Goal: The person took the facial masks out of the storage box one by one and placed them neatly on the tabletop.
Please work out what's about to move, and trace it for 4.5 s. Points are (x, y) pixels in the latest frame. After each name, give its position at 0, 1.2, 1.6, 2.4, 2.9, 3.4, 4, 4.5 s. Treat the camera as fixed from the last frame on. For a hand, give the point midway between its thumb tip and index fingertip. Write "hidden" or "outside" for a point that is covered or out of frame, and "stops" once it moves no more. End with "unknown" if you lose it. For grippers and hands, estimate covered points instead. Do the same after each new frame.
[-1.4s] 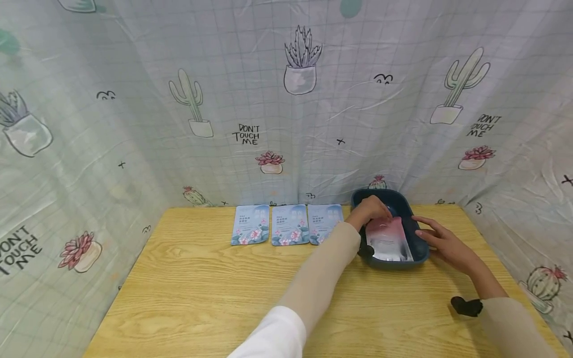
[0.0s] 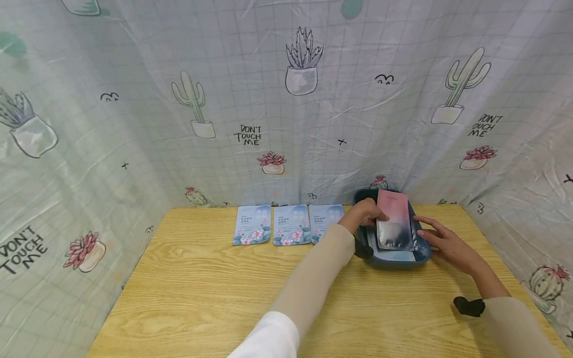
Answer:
pink and silver facial mask packet: (394, 220) (389, 202) (380, 198) (363, 203) (353, 203) (347, 203) (338, 206) (323, 206)
left hand: (385, 218) (382, 207) (375, 201) (356, 205) (346, 206) (339, 206) (328, 210) (313, 211)

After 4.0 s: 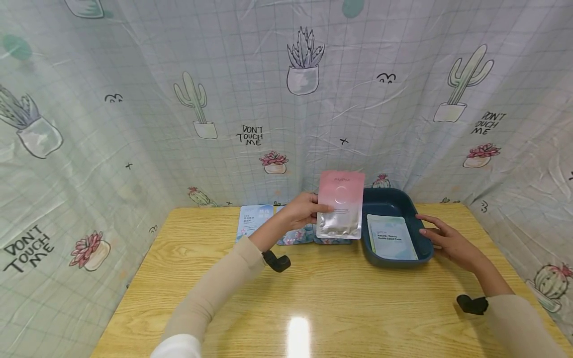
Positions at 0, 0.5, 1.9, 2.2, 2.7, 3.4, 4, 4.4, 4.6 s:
pink and silver facial mask packet: (340, 205) (325, 206) (280, 229) (272, 240) (253, 260) (248, 274) stops
left hand: (331, 209) (316, 210) (270, 235) (262, 245) (243, 259) (238, 267) (230, 265) (228, 263) (224, 257)

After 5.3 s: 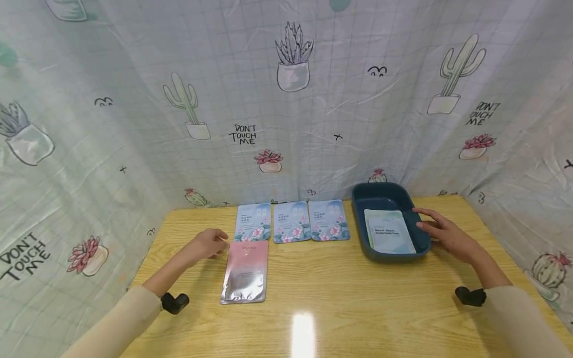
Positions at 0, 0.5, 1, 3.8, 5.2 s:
pale blue facial mask packet: (389, 232) (389, 232) (389, 232) (393, 220) (383, 205)
left hand: (225, 244) (267, 221) (330, 207) (384, 206) (374, 199)

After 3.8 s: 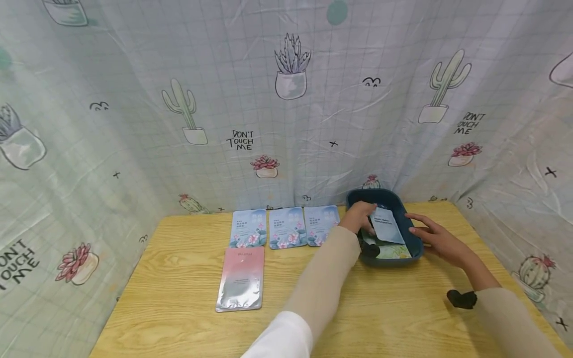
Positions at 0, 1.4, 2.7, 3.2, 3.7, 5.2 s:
pale blue facial mask packet: (386, 225) (377, 210) (339, 218) (329, 219) (316, 216) (296, 227)
left hand: (377, 211) (368, 204) (333, 212) (325, 211) (311, 209) (283, 224)

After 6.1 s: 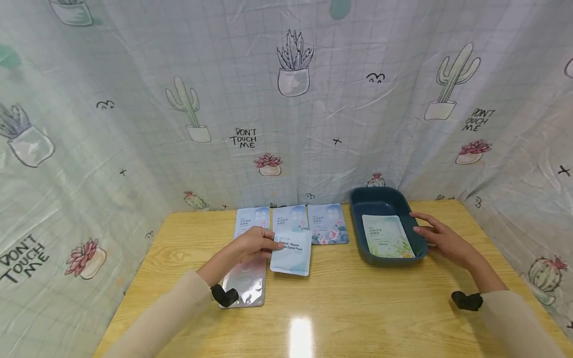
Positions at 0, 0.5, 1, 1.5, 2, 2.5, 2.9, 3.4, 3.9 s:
pale blue facial mask packet: (292, 253) (287, 264) (290, 270) stops
left hand: (274, 246) (274, 262) (274, 269) (268, 264) (273, 256) (302, 239) (325, 227) (343, 219) (364, 214)

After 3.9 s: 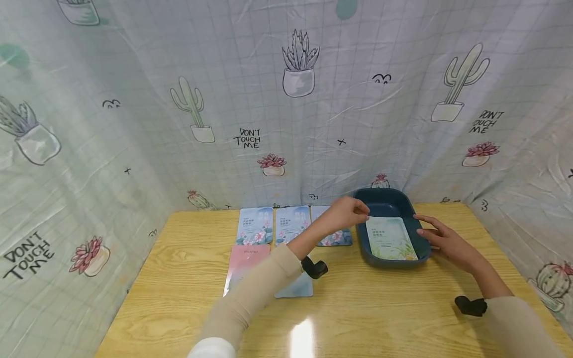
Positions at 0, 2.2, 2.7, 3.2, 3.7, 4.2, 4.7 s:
green floral facial mask packet: (390, 239) (392, 239) (392, 229) (390, 216) stops
left hand: (368, 216) (383, 218) (384, 210) (375, 199) (380, 201) (390, 215) (388, 213)

